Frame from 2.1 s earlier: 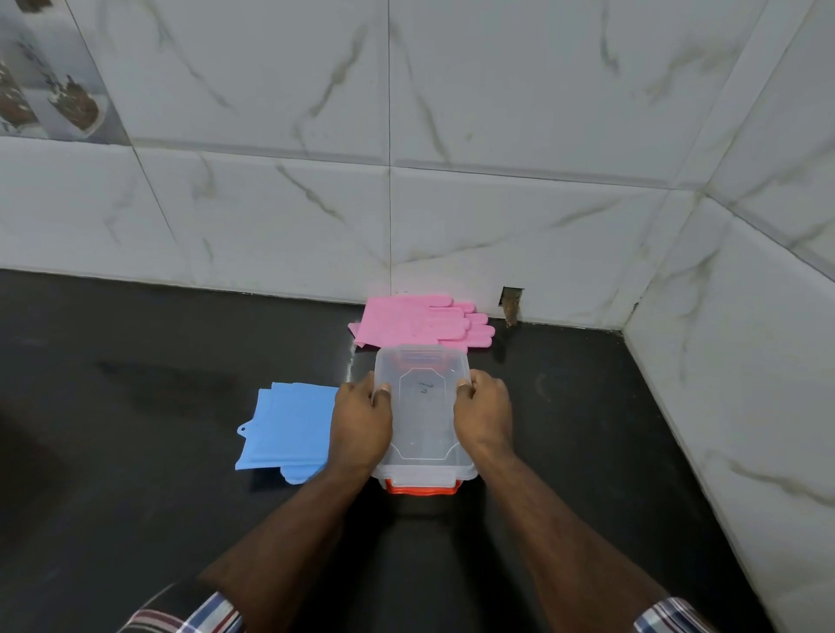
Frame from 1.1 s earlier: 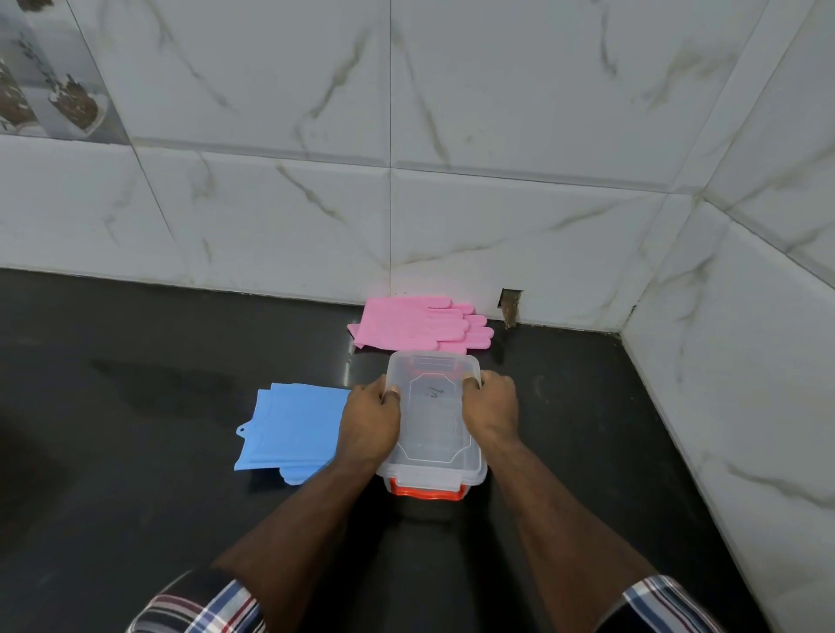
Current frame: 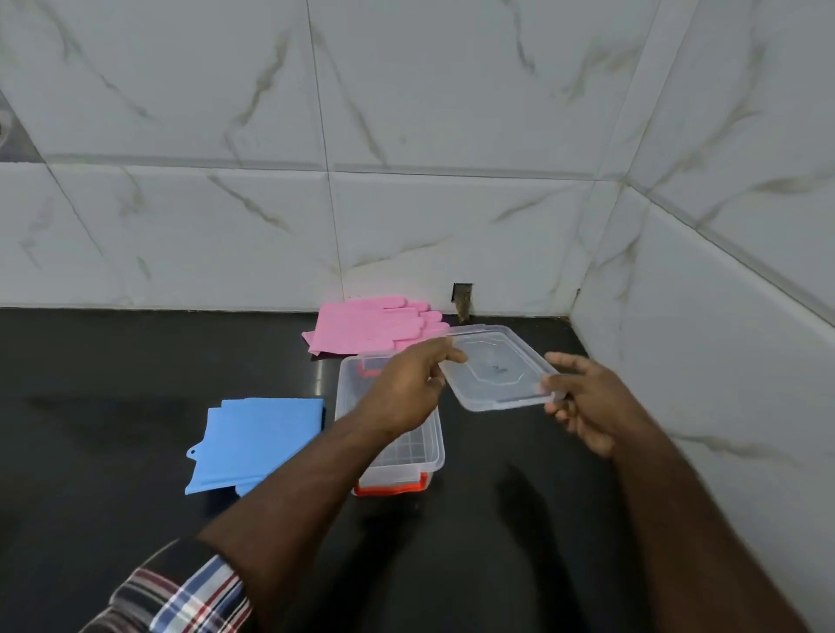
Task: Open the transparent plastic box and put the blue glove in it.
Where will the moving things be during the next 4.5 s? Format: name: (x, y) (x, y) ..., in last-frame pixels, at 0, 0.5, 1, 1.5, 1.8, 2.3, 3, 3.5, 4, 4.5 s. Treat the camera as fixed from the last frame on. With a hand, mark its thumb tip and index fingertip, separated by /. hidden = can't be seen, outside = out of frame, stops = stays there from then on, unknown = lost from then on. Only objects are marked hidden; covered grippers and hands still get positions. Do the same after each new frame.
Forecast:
clear plastic lid: (497, 367) (501, 432) (505, 423) stops
folded blue rubber gloves: (257, 442) (257, 442) (257, 442) (242, 440) (217, 429) (214, 394) (354, 386) (383, 406) (378, 426) (386, 430)
left hand: (438, 375)/(464, 356) (428, 383)/(443, 359) (278, 392)/(294, 365) (282, 484)/(277, 425) (244, 437)/(259, 436) (195, 358)/(222, 350) (314, 373)/(333, 367) (355, 398)/(363, 377) (353, 408)/(360, 390) (366, 408)/(377, 388)
right hand: (540, 385)/(543, 367) (554, 453)/(554, 442) (321, 405)/(322, 378) (283, 446)/(321, 413) (243, 421)/(283, 389) (247, 337)/(264, 331) (379, 357)/(392, 327) (407, 391)/(404, 372) (393, 403)/(403, 390) (394, 389)/(392, 371)

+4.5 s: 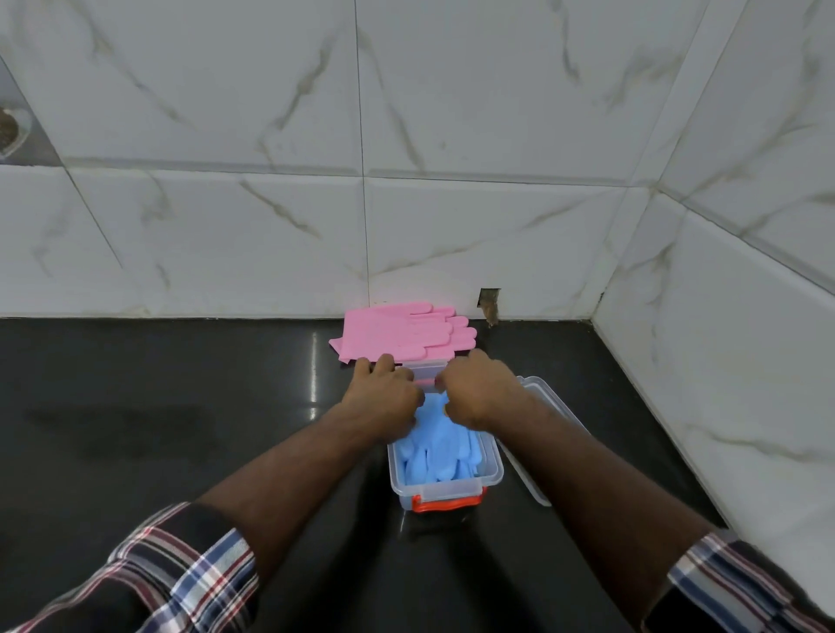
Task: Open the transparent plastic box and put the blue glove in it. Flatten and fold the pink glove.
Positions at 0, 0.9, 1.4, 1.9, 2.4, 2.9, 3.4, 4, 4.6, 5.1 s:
clear plastic box with red latches: (442, 441) (442, 441) (440, 438) (512, 434) (541, 426) stops
folded blue rubber gloves: (437, 441) (439, 445) (443, 440) (513, 441) (529, 432) stops
pink rubber glove: (398, 332) (398, 332) (398, 332) (398, 332) (398, 332) (398, 332) (384, 359) (371, 373) (385, 367) (402, 372)
pink rubber glove: (427, 345) (427, 345) (427, 345) (427, 345) (427, 345) (427, 345) (412, 376) (401, 392) (415, 381) (419, 378)
left hand: (413, 419)/(420, 398) (433, 460)/(430, 418) (428, 463)/(427, 418) (502, 431)/(495, 423) (442, 397)/(449, 389) (380, 388)/(382, 375) (354, 365)/(343, 378) (363, 417)/(373, 405) (393, 435)/(407, 408) (413, 348)/(411, 330)
right hand: (444, 399)/(438, 381) (449, 457)/(446, 423) (455, 464)/(446, 431) (533, 464)/(514, 429) (473, 383)/(464, 378) (409, 383)/(405, 367) (373, 404)/(370, 404) (393, 444)/(391, 442) (412, 444)/(412, 429) (401, 421)/(412, 398)

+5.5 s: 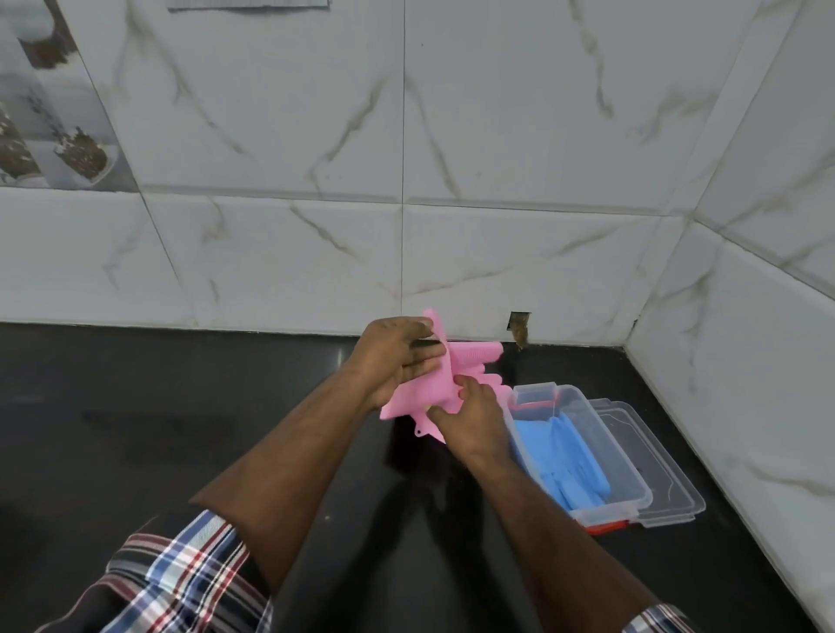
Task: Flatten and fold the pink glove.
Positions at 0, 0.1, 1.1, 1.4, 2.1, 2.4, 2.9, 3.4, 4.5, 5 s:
pink rubber glove: (424, 381) (418, 388) (399, 477) (409, 490) (402, 489) (406, 501) stops
pink rubber glove: (476, 376) (476, 376) (476, 376) (476, 376) (476, 376) (476, 376) (439, 398) (390, 418) (390, 413) (384, 413)
left hand: (429, 331)/(433, 333) (423, 335)/(429, 335) (353, 485)/(357, 466) (360, 489)/(363, 486) (350, 531)/(355, 531) (383, 492)/(388, 472) (380, 472)/(386, 464) (342, 432)/(346, 419) (364, 444)/(376, 432) (313, 407)/(314, 410)
right hand: (424, 396)/(441, 385) (419, 401)/(432, 390) (452, 503)/(456, 484) (486, 491)/(479, 467) (418, 530)/(412, 529) (461, 442)/(465, 428) (453, 413)/(462, 409) (425, 434)/(406, 428) (452, 445)/(450, 445) (454, 436)/(450, 428)

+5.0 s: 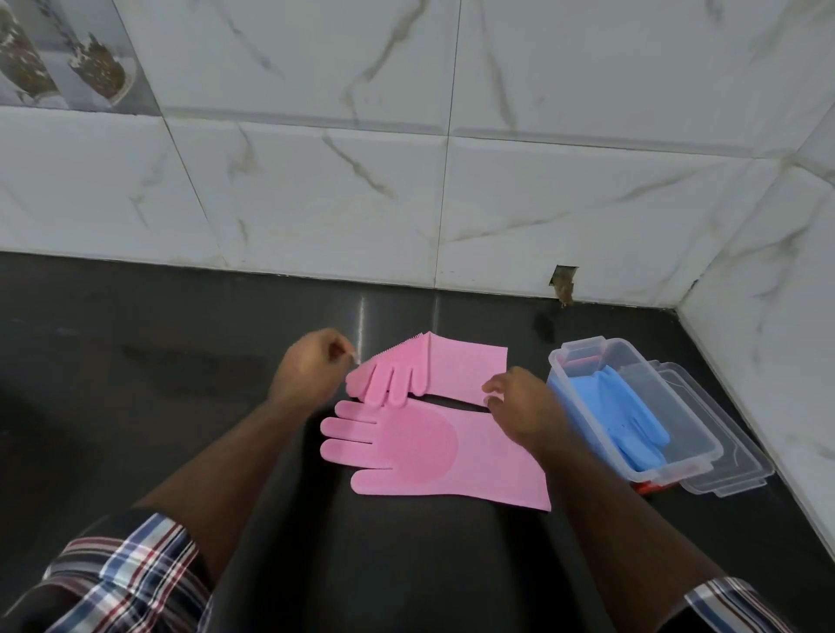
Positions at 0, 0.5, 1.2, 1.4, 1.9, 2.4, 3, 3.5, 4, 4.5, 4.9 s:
pink rubber glove: (429, 367) (433, 366) (411, 353) (413, 353) (433, 361) (437, 412) (431, 442) (418, 428) (418, 418) (418, 432) (420, 438)
left hand: (348, 355)/(350, 358) (388, 362)/(386, 368) (355, 381)/(364, 372) (357, 373)/(364, 371) (355, 341)/(367, 340) (356, 414)/(366, 413) (334, 448)/(313, 428) (334, 442)/(331, 417) (347, 459)/(343, 454) (357, 492)/(349, 481) (349, 486)/(352, 474)
right hand: (492, 393)/(487, 384) (495, 403)/(492, 399) (499, 363)/(499, 362) (498, 365)/(501, 363) (519, 358)/(513, 362) (534, 409)/(532, 409) (524, 467)/(530, 434) (493, 457)/(493, 437) (513, 432)/(508, 420) (525, 472)/(509, 462) (533, 439)/(529, 426)

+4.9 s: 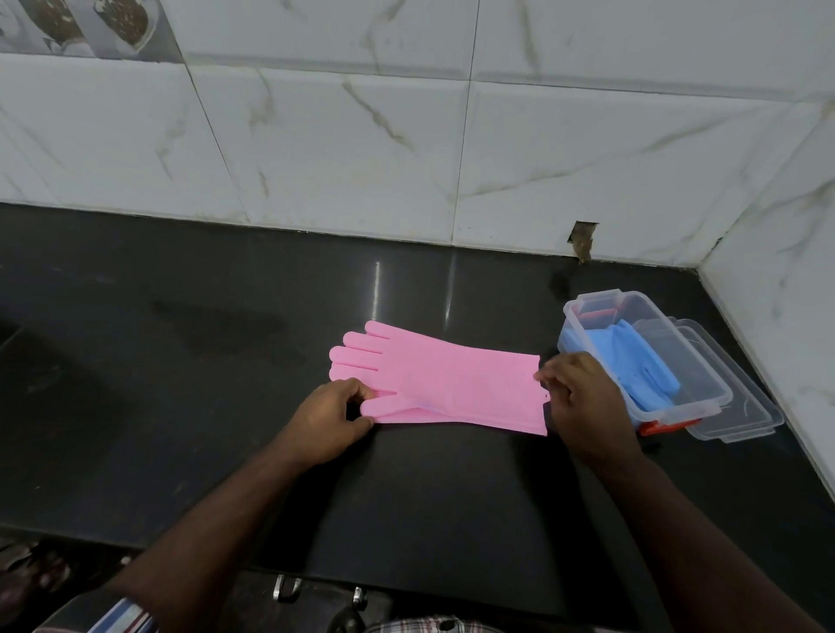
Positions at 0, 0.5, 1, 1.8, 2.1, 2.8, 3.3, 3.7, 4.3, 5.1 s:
left hand: (369, 420)/(371, 409) (376, 416)/(374, 405) (380, 424)/(376, 402) (376, 417)/(376, 404) (365, 388)/(373, 369) (424, 381)/(409, 338) (427, 388)/(411, 340) (444, 391)/(428, 337) (450, 420)/(439, 343) (434, 416)/(435, 341)
right hand: (545, 383)/(542, 371) (544, 393)/(529, 381) (546, 421)/(531, 411) (500, 415)/(494, 412) (487, 377)/(486, 364) (456, 376)/(460, 347) (473, 375)/(478, 344) (523, 365)/(543, 337) (525, 380)/(542, 382) (528, 416)/(538, 353)

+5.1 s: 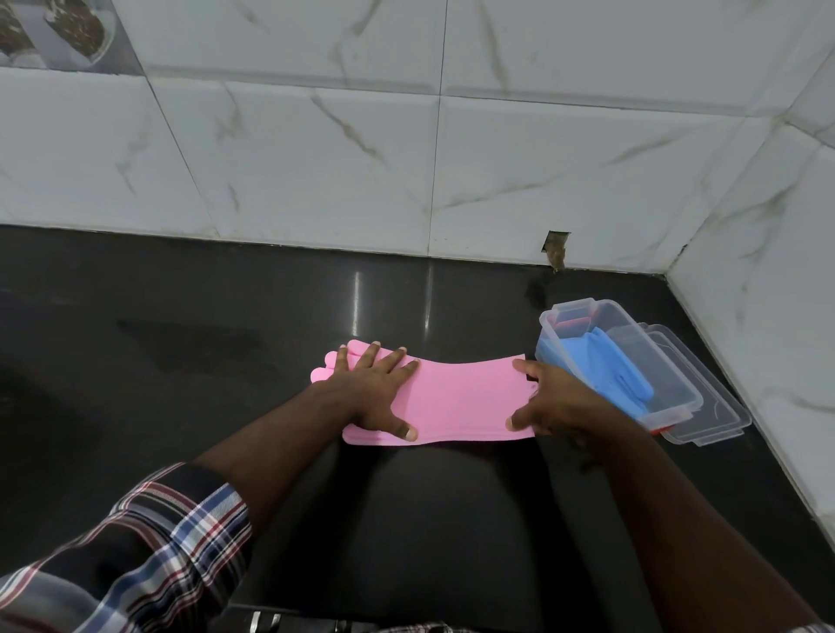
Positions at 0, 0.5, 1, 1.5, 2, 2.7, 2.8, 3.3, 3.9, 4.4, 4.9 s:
pink rubber glove: (429, 403) (433, 405) (431, 406) (400, 410) (380, 410) stops
pink rubber glove: (429, 398) (433, 400) (432, 398) (405, 397) (380, 395) (371, 389) (368, 391) (367, 391) (375, 396) stops
left hand: (414, 432)/(414, 356) (411, 439)/(415, 358) (429, 421)/(429, 358) (423, 424)/(416, 362) (385, 324)/(393, 336) (323, 377)/(335, 375) (320, 381)/(332, 376) (324, 372)/(324, 357) (370, 370)/(372, 337) (373, 378)/(369, 342) (372, 381)/(368, 344)
right hand: (508, 429)/(516, 364) (514, 416)/(517, 343) (478, 393)/(480, 316) (408, 389)/(415, 303) (381, 386)/(393, 303) (417, 380)/(426, 354) (412, 389)/(417, 363) (404, 389)/(409, 360) (392, 391)/(389, 366) (387, 388)/(395, 356) (387, 388)/(396, 356)

